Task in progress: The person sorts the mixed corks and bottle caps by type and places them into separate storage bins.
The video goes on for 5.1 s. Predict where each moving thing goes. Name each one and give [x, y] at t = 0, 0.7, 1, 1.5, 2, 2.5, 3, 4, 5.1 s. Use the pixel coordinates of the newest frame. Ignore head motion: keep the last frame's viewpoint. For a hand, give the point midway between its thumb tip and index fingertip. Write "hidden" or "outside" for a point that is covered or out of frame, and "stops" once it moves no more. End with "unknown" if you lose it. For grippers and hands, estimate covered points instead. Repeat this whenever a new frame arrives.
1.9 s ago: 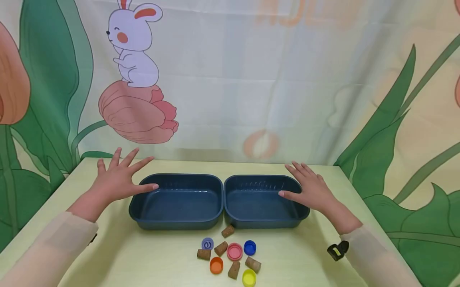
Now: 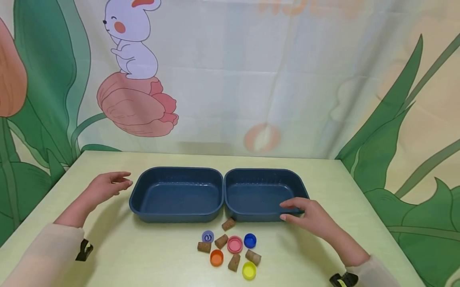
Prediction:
blue bottle cap: [249, 241] [249, 241] [249, 241] [249, 241] [249, 241] [249, 241] [249, 240] [253, 238] [262, 230]
left hand: [137, 174] [138, 181] [138, 182] [140, 183] stops
right hand: [271, 203] [261, 216] [257, 219] [250, 224] [246, 227] [244, 228] [242, 230] [245, 228] [254, 221]

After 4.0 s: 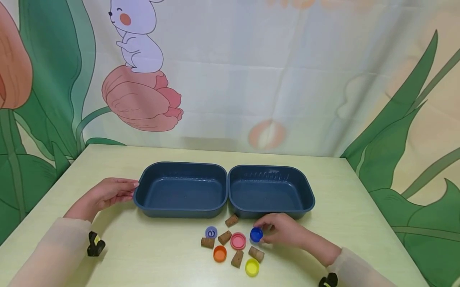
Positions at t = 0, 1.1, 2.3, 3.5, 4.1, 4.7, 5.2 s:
blue bottle cap: [256, 235] [266, 227] [278, 196] [274, 167] [272, 164] [268, 164] [262, 166]
right hand: [248, 225] [258, 218] [268, 191] [265, 165] [264, 162] [260, 162] [254, 163]

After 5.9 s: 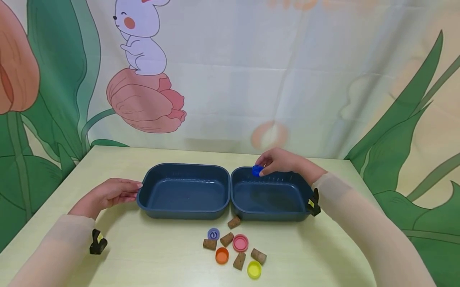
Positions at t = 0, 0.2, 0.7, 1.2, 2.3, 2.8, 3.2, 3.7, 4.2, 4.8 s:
blue bottle cap: [257, 171] [255, 173] [254, 177] [255, 181] [259, 187] [260, 191] [259, 193] stops
right hand: [250, 168] [248, 169] [247, 173] [248, 177] [251, 181] [252, 184] [252, 187] [252, 188] [251, 187] [256, 175]

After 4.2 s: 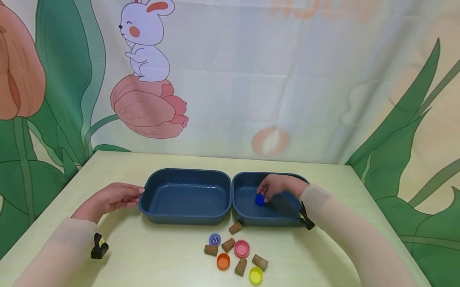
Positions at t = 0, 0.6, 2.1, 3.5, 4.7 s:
light brown cork: [260, 262] [260, 262] [260, 262] [260, 262] [266, 232]
right hand: [253, 191] [258, 180] [266, 225] [256, 250] [260, 223]

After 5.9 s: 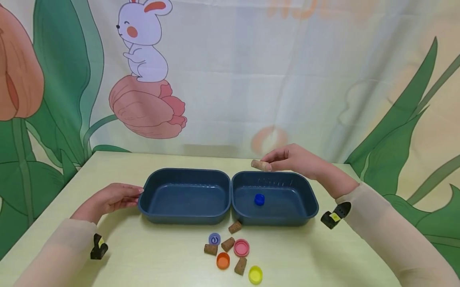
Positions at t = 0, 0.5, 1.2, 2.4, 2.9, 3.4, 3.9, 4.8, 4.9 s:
light brown cork: [261, 165] [254, 146] [227, 134] [188, 158] [182, 175] [180, 182] [180, 189] [183, 200] [183, 200]
right hand: [255, 164] [249, 146] [226, 135] [189, 157] [184, 171] [183, 177] [183, 183] [184, 191] [184, 192]

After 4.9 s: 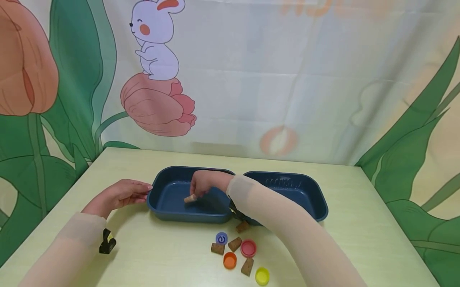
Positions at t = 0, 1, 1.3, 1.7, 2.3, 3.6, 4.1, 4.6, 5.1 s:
right hand: [192, 190] [195, 193] [195, 192] [195, 179] [206, 157] [244, 165] [257, 181] [261, 207] [260, 230]

